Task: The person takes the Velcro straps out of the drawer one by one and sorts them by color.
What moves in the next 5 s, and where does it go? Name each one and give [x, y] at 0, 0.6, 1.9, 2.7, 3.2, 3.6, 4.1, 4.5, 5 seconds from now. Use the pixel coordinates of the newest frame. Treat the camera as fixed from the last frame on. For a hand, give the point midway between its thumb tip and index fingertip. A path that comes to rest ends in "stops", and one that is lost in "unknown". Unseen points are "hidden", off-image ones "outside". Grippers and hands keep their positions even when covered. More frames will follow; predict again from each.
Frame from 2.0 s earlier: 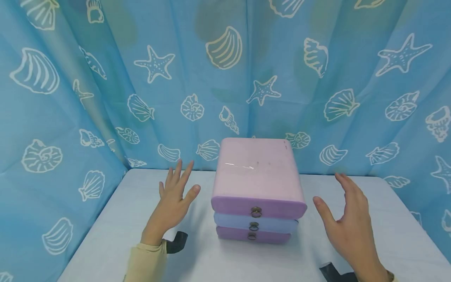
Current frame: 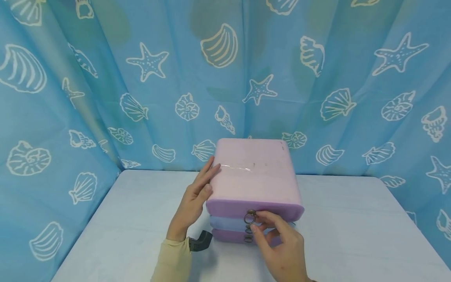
purple plastic drawer with ring pull: [254, 209] [254, 210] [256, 221] [257, 239] [256, 244] stops
right hand: [258, 216] [255, 217] [259, 228] [258, 248] [257, 255] [258, 259] [258, 259] [257, 259] [265, 256]

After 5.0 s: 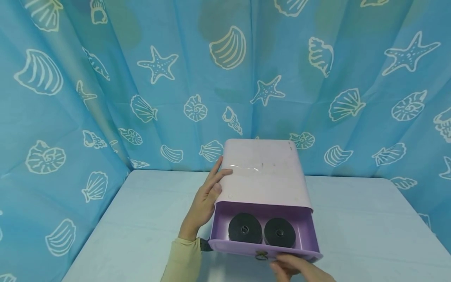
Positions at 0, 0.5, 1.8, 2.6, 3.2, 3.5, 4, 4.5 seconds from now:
right hand: [273, 256] [304, 246] [284, 229] [284, 233] [283, 233] [283, 232] [283, 230] [284, 226]

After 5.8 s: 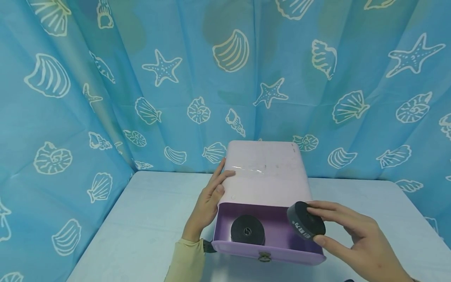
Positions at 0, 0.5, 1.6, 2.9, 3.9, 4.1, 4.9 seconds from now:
black Velcro roll with white lettering: [306, 220] [317, 216] [336, 210] [329, 207] [324, 214] [324, 215] [325, 218]
right hand: [310, 217] [320, 213] [336, 207] [328, 205] [324, 213] [324, 214] [324, 219]

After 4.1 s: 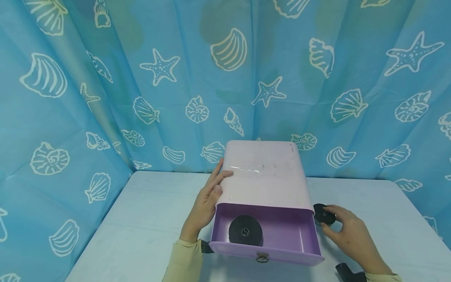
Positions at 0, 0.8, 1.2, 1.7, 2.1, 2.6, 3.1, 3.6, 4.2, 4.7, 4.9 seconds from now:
right hand: [323, 214] [323, 218] [323, 218] [324, 218] [324, 217] [321, 212] [324, 201] [324, 199] [323, 200] [305, 208] [299, 209]

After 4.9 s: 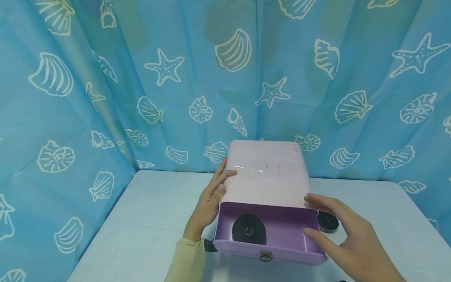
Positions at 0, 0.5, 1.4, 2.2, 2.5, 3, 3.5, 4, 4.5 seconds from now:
right hand: [302, 210] [282, 220] [257, 220] [252, 226] [250, 230] [255, 234] [253, 233] [251, 227] [252, 226]

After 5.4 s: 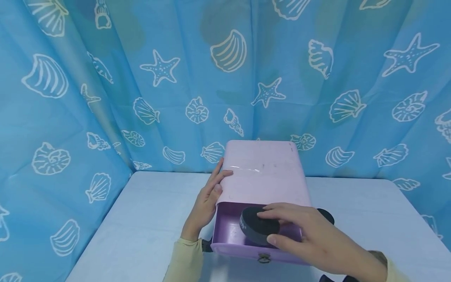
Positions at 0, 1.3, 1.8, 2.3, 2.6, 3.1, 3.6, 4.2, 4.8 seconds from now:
larger black Velcro roll: [259, 226] [312, 207] [327, 201] [335, 201] [339, 201] [347, 202] [351, 203] [352, 209] [351, 212]
right hand: [263, 222] [311, 207] [327, 200] [334, 199] [338, 199] [346, 200] [351, 203] [352, 209] [352, 212]

